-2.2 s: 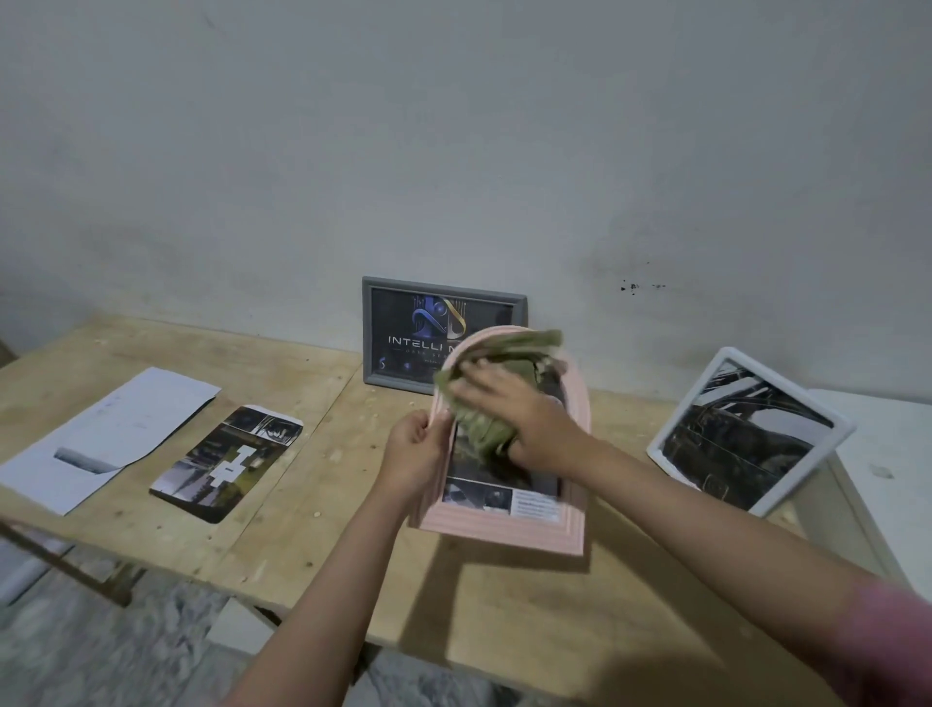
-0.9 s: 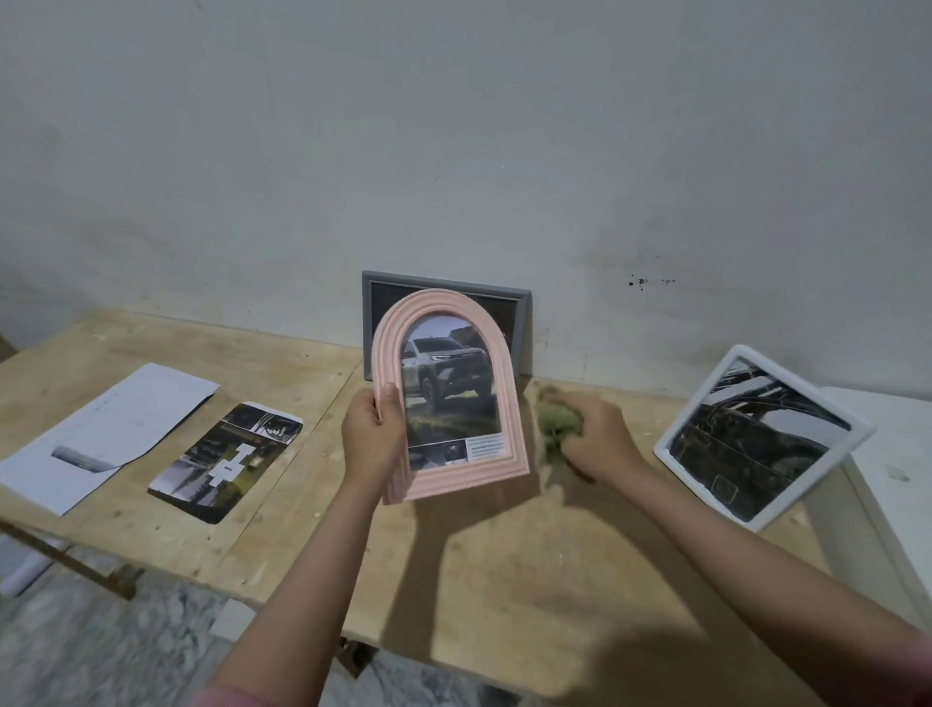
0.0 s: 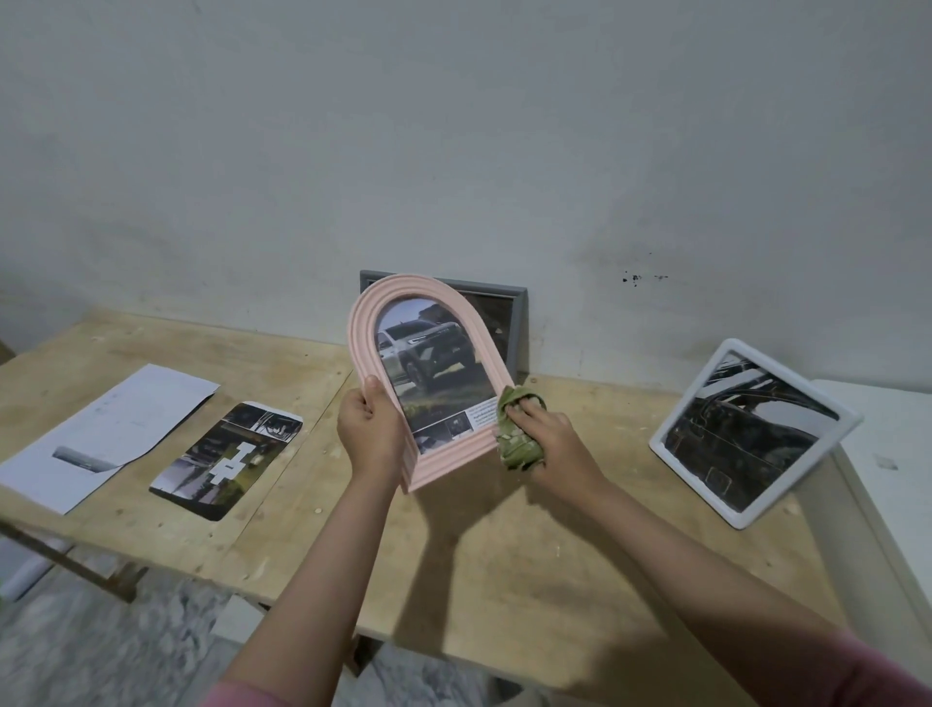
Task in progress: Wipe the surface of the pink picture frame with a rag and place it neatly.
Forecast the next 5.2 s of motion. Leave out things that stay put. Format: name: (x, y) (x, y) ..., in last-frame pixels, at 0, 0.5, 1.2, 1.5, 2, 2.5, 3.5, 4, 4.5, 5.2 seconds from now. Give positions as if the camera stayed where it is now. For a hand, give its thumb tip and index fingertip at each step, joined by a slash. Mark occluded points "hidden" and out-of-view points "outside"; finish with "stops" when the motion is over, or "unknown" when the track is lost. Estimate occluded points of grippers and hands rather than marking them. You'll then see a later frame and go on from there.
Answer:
pink arched picture frame: (433, 379) (471, 400) (427, 402) (471, 417) (444, 408) (456, 422) (431, 377) (448, 416) (464, 501) (496, 474)
green striped rag: (517, 427) (530, 347) (466, 428) (488, 344) (451, 453) (486, 369) (506, 417) (518, 386) (509, 357) (447, 387)
left hand: (369, 378)/(377, 412) (412, 383)/(417, 413) (357, 390)/(361, 427) (403, 395)/(407, 430) (366, 392)/(370, 429) (394, 395)/(400, 426) (377, 379)/(377, 410) (392, 412)/(392, 443) (421, 423)/(416, 450) (451, 463)/(457, 452)
right hand: (533, 462)/(510, 408) (527, 375)/(539, 322) (489, 448)/(449, 416) (471, 397)/(454, 332) (491, 501)/(420, 479) (514, 410)/(473, 363) (516, 442)/(498, 402) (523, 386)/(521, 375) (485, 368)/(491, 367) (438, 412)/(427, 351)

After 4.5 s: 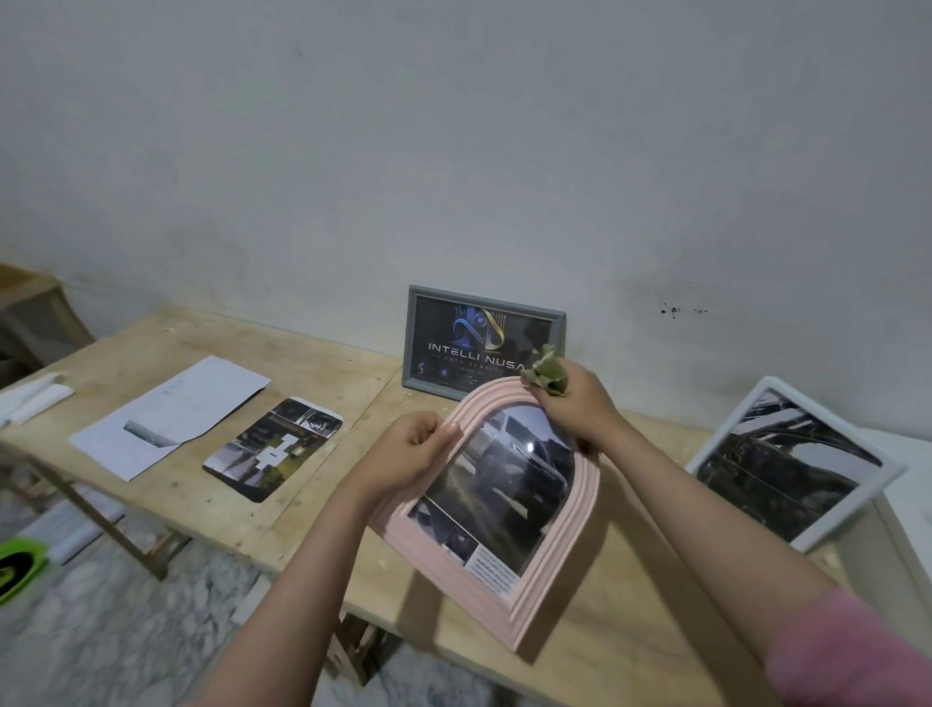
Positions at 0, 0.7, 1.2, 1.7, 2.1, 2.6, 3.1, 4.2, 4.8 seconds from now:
pink arched picture frame: (492, 503) (525, 481) (491, 458) (488, 397) (503, 414) (414, 379) (294, 355) (264, 336) (417, 333)
green striped rag: (546, 372) (486, 393) (528, 393) (585, 424) (576, 390) (538, 464) (417, 398) (369, 357) (359, 369)
left hand: (459, 424)/(452, 449) (483, 467)/(489, 457) (451, 444)/(448, 444) (452, 416)/(461, 418) (460, 416)/(463, 419) (394, 405)/(389, 403) (278, 376)/(276, 381) (246, 356)/(253, 358) (386, 342)/(393, 350)
right hand: (522, 381)/(528, 380) (475, 415)/(471, 357) (523, 416)/(522, 353) (555, 400)/(558, 417) (554, 401)/(558, 393) (531, 460)/(528, 446) (416, 375)/(410, 388) (346, 368)/(354, 353) (483, 350)/(467, 359)

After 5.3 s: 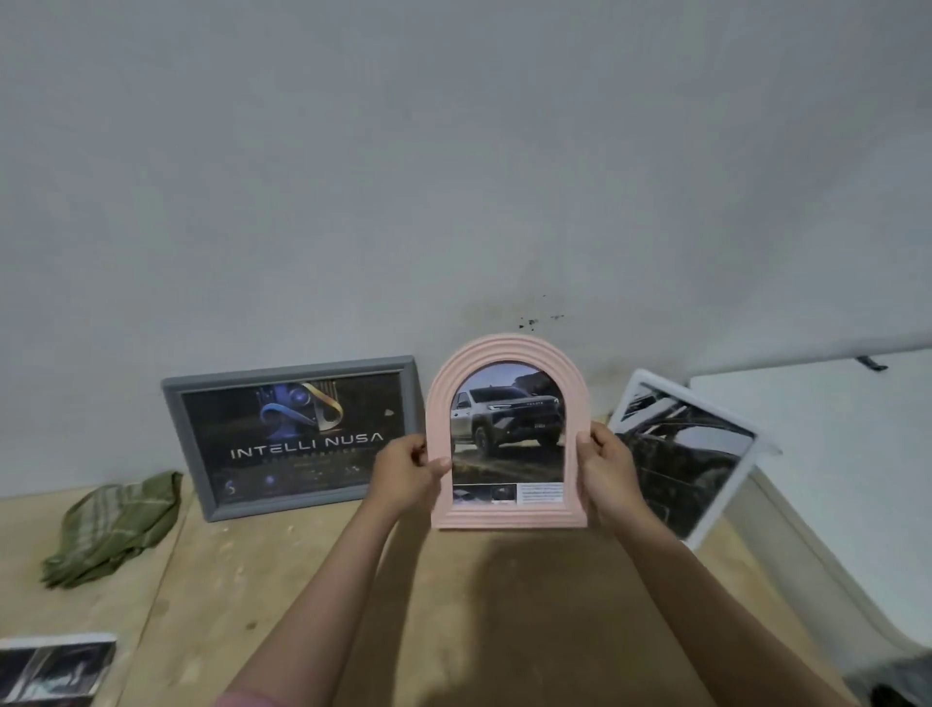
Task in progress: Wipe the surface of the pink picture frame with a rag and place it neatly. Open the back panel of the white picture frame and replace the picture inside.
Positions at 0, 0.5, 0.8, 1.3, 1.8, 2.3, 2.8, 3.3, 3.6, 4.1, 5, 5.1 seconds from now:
pink arched picture frame: (508, 434) (510, 412) (504, 412) (506, 411) stops
white picture frame: (681, 458) (681, 458) (681, 458) (681, 458) (677, 461) (658, 465) (664, 459) (565, 508) (453, 630) (365, 633) (430, 641) (438, 653)
car picture with white patchwork back: (681, 458) (681, 458) (681, 458) (681, 458) (675, 463) (655, 466) (660, 460) (563, 504) (455, 620) (370, 624) hidden hidden
left hand: (449, 461)/(443, 459) (461, 431)/(452, 424) (461, 433)/(452, 431) (468, 433)/(452, 427) (516, 434)/(501, 415) (623, 430)/(604, 412) (617, 429)/(617, 430) (502, 509)/(505, 526) (315, 597)/(334, 617) (211, 701)/outside (305, 701)/(325, 627) outside/(342, 641)
right hand: (581, 431)/(564, 428) (574, 413)/(570, 400) (562, 410)/(558, 395) (563, 413)/(567, 395) (611, 438)/(610, 425) (754, 498)/(764, 494) (752, 492)/(728, 502) (670, 509)/(642, 530) (517, 549)/(513, 600) (466, 554)/(448, 622) (515, 656)/(507, 631) (523, 668)/(511, 647)

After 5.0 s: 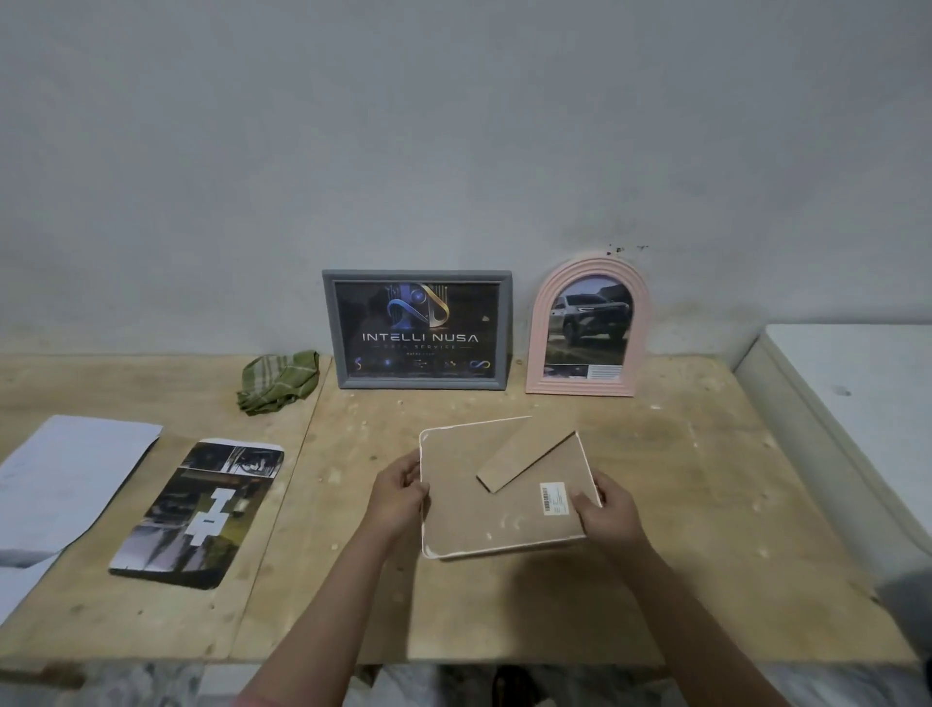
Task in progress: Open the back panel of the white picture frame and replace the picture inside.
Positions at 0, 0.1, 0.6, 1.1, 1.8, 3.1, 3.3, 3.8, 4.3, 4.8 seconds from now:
white picture frame: (505, 488) (510, 499) (520, 507) (519, 509) (517, 510) (514, 507) stops
brown back panel with stand: (505, 488) (510, 499) (519, 509) (517, 512) (515, 514) (512, 510) (512, 511) (509, 515) (508, 512) (508, 503)
left hand: (419, 495)/(433, 455) (423, 507)/(444, 467) (456, 500)/(462, 499) (467, 482)/(452, 461) (469, 454)/(458, 464) (448, 470)/(449, 462) (456, 473)/(455, 468) (475, 460)/(460, 461) (452, 454)/(445, 457) (454, 442)/(448, 440)
right hand: (575, 494)/(570, 479) (580, 506)/(572, 492) (580, 516)/(588, 511) (583, 521)/(593, 508) (582, 527)/(586, 504) (576, 531)/(581, 503) (577, 532)/(583, 507) (577, 529)/(581, 503) (564, 519)/(576, 507) (563, 514)/(576, 492)

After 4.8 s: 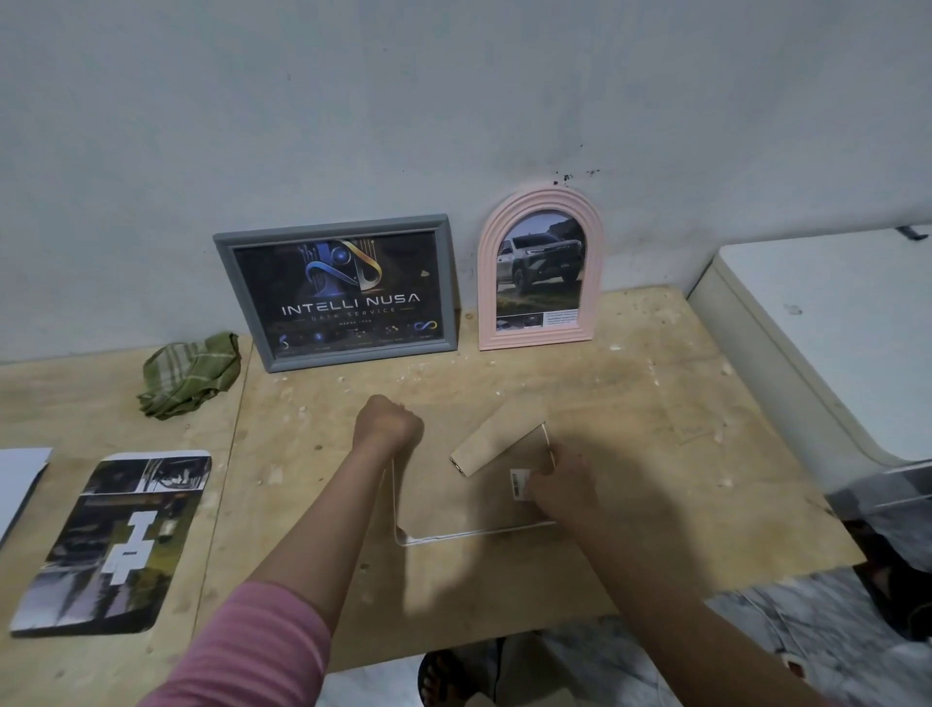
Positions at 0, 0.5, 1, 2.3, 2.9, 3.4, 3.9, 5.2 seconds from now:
brown back panel with stand: (473, 471) (472, 470) (491, 445) (671, 456) stops
car picture with white patchwork back: hidden hidden (486, 487) (486, 487) (486, 487) (478, 470) (473, 470) (107, 575)
left hand: (406, 419)/(399, 417) (397, 437)/(397, 443) (417, 432)/(426, 427) (633, 465)/(607, 443) (480, 467)/(437, 445) (463, 474)/(421, 433) (453, 470)/(404, 432) outside
right hand: (531, 479)/(543, 451) (536, 477)/(537, 473) (584, 442)/(577, 424) (728, 468)/(721, 436) (528, 459)/(531, 412) (504, 458)/(520, 407) (504, 462)/(524, 406) (139, 481)/(142, 485)

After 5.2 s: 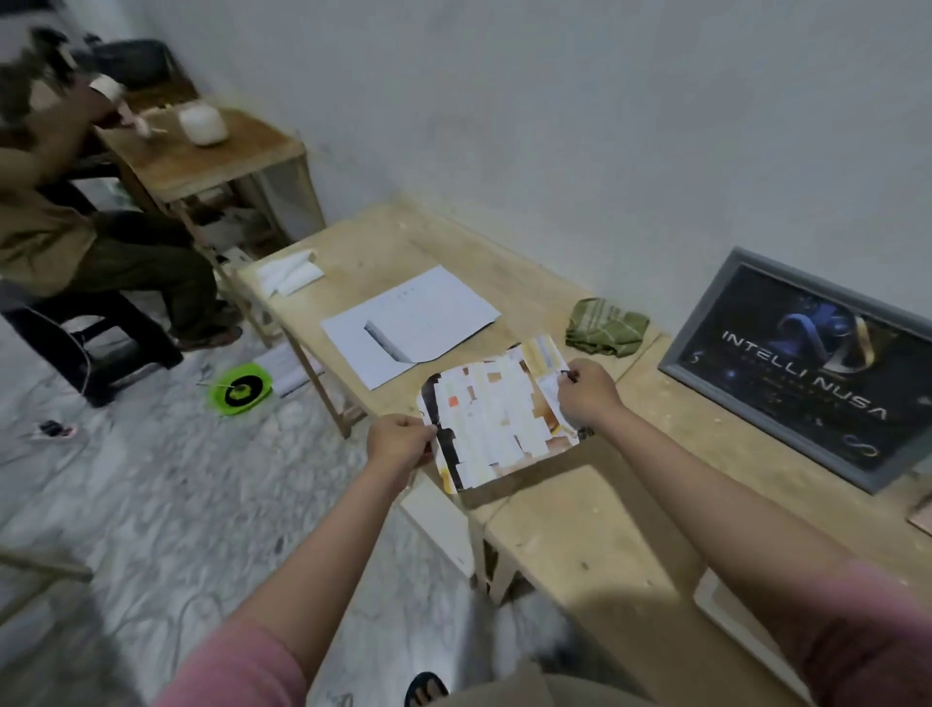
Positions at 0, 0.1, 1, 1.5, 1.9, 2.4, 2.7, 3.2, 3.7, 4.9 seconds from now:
car picture with white patchwork back: (499, 413) (474, 398) (431, 346) (435, 330) (434, 320) stops
dark picture with white cross patch: (504, 395) (504, 395) (504, 395) (504, 395) (506, 405) (505, 403) (535, 380) (764, 564) (820, 624) (801, 615)
left hand: (430, 432)/(427, 435) (406, 410)/(398, 412) (378, 334)/(377, 332) (417, 342)/(405, 349) (479, 416)/(437, 396) (458, 410)/(448, 405) (478, 401)/(477, 404) (666, 530)/(655, 531) (726, 581)/(729, 572) (800, 629)/(786, 555)
right hand: (568, 377)/(577, 383) (536, 360)/(534, 366) (470, 293)/(465, 288) (505, 318)/(509, 310) (528, 388)/(559, 376) (531, 394)/(557, 375) (593, 379)/(592, 387) (886, 659)/(871, 636) outside (840, 642)/(876, 633)

